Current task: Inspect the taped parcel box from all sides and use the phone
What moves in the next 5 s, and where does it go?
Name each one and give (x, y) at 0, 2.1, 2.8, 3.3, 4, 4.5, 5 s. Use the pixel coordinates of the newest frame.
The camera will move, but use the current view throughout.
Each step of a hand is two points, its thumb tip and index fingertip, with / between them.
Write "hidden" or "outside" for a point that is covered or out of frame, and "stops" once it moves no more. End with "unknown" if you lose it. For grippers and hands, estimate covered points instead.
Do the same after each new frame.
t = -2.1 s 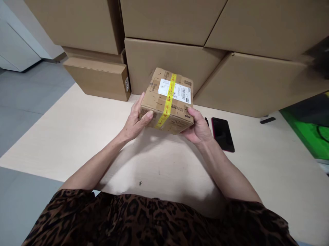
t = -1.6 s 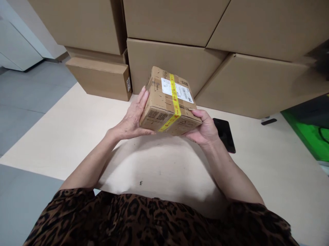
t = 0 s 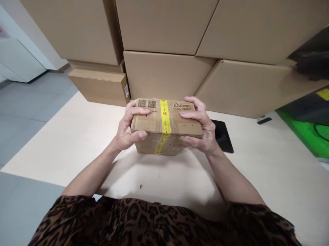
small cardboard parcel with yellow tape: (165, 126) (175, 101) (173, 118) (178, 128) (181, 137) (179, 126) (177, 129)
left hand: (144, 136)/(147, 114) (154, 123)/(148, 101) (150, 141)/(138, 91) (142, 122)/(150, 111) (157, 117)/(154, 121) (155, 143)/(155, 97) (167, 139)/(170, 109)
right hand: (180, 142)/(180, 119) (196, 110)/(187, 110) unknown

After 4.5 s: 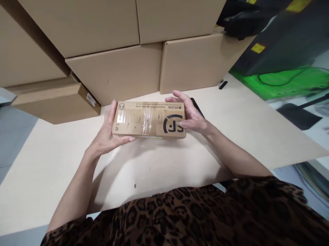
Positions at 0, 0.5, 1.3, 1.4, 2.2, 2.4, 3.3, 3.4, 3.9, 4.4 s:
small cardboard parcel with yellow tape: (149, 120) (149, 122) (148, 122) (148, 122) (148, 122) (148, 122) (137, 104) (137, 104) (132, 103) (118, 103)
smartphone with red case: (197, 107) (197, 107) (197, 107) (197, 107) (197, 107) (197, 107) (197, 107) (197, 107) (190, 111) (180, 99)
black marker pen: hidden (180, 112) (199, 87) (215, 80) hidden hidden (169, 129) (167, 134) stops
left hand: (132, 144)/(116, 101) (139, 136)/(135, 107) (138, 134)/(132, 107) (139, 134)/(131, 108) (140, 136)/(132, 108) (140, 136)/(132, 109) (132, 121)/(124, 97) (131, 118)/(125, 96) (131, 106)/(121, 86) (165, 122)/(160, 108)
right hand: (180, 125)/(174, 94) (181, 97)/(180, 96) (189, 90)/(188, 92) (203, 81)/(194, 84) (165, 106)/(175, 110) (162, 108)/(173, 113) (177, 124)/(169, 124) (179, 119)/(174, 115) (184, 116)/(198, 105) (184, 100)/(182, 98)

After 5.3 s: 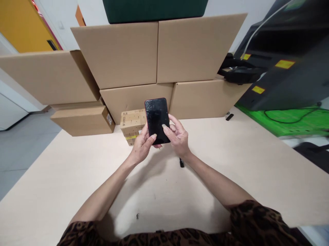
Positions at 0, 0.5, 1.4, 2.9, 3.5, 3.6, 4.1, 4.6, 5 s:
smartphone with red case: (158, 121) (158, 120) (158, 121) (196, 136) (201, 136) stops
left hand: (158, 135)/(152, 116) (158, 134)/(152, 115) (159, 134)/(154, 116) (136, 122)/(128, 105) (133, 122)/(124, 105) (133, 122)/(123, 104) (126, 119)/(115, 102) (119, 113)/(113, 106) (128, 120)/(120, 111)
right hand: (162, 126)/(165, 115) (162, 126)/(164, 114) (162, 129)/(163, 119) (201, 144)/(203, 142) (216, 148)/(214, 142) (217, 149)/(216, 143) (218, 149)/(218, 143) (182, 133)/(188, 124) (155, 121)/(160, 106)

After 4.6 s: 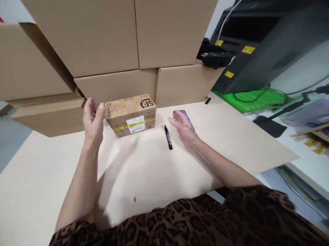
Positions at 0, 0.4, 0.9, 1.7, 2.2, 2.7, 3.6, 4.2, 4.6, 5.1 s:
small cardboard parcel with yellow tape: (131, 115) (128, 115) (134, 112) (126, 105) (126, 98) (123, 109) (133, 109) (141, 106) (138, 112) (147, 110)
left hand: (101, 105)/(94, 98) (113, 112)/(103, 103) (125, 119)/(104, 100) (79, 94)/(102, 91) (103, 119)/(97, 91) (82, 103)/(97, 98) (103, 106)/(108, 105) (120, 121)/(110, 99) (115, 113)/(117, 101) (126, 126)/(119, 103)
right hand: (169, 119)/(173, 111) (142, 110)/(145, 96) (152, 105)/(154, 90) (154, 104)/(153, 90) (156, 101)/(150, 94) (145, 122)/(152, 84) (147, 133)/(156, 86) (159, 97)/(154, 98) (154, 111)/(158, 84) (165, 101)/(164, 78)

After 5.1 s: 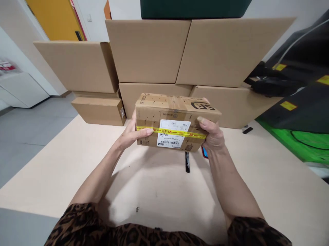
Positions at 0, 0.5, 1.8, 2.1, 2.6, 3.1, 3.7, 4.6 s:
small cardboard parcel with yellow tape: (175, 122) (162, 126) (170, 114) (168, 122) (171, 125) (166, 118) (164, 122) (170, 113)
left hand: (151, 132)/(149, 109) (130, 105)/(143, 112) (140, 117)/(144, 102) (147, 119)/(145, 105) (149, 126)/(148, 105) (142, 113)/(144, 110) (147, 121)/(144, 101) (145, 120)/(143, 101)
right hand: (198, 119)/(201, 96) (169, 149)/(187, 107) (190, 117)/(189, 114) (184, 126)/(194, 104) (196, 115)/(196, 104) (177, 139)/(193, 97) (192, 110)/(178, 117) (185, 121)/(182, 110)

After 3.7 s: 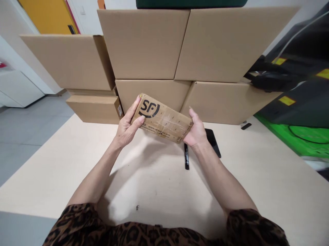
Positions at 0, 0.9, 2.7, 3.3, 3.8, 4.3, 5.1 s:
small cardboard parcel with yellow tape: (162, 120) (169, 110) (159, 114) (163, 110) (171, 100) (169, 120) (172, 117)
left hand: (145, 119)/(142, 98) (143, 118)/(140, 99) (120, 102)/(134, 100) (133, 113)/(133, 100) (134, 115)/(140, 99) (139, 120)/(138, 98) (150, 141)/(143, 100)
right hand: (192, 107)/(177, 114) (184, 119)/(181, 107) unknown

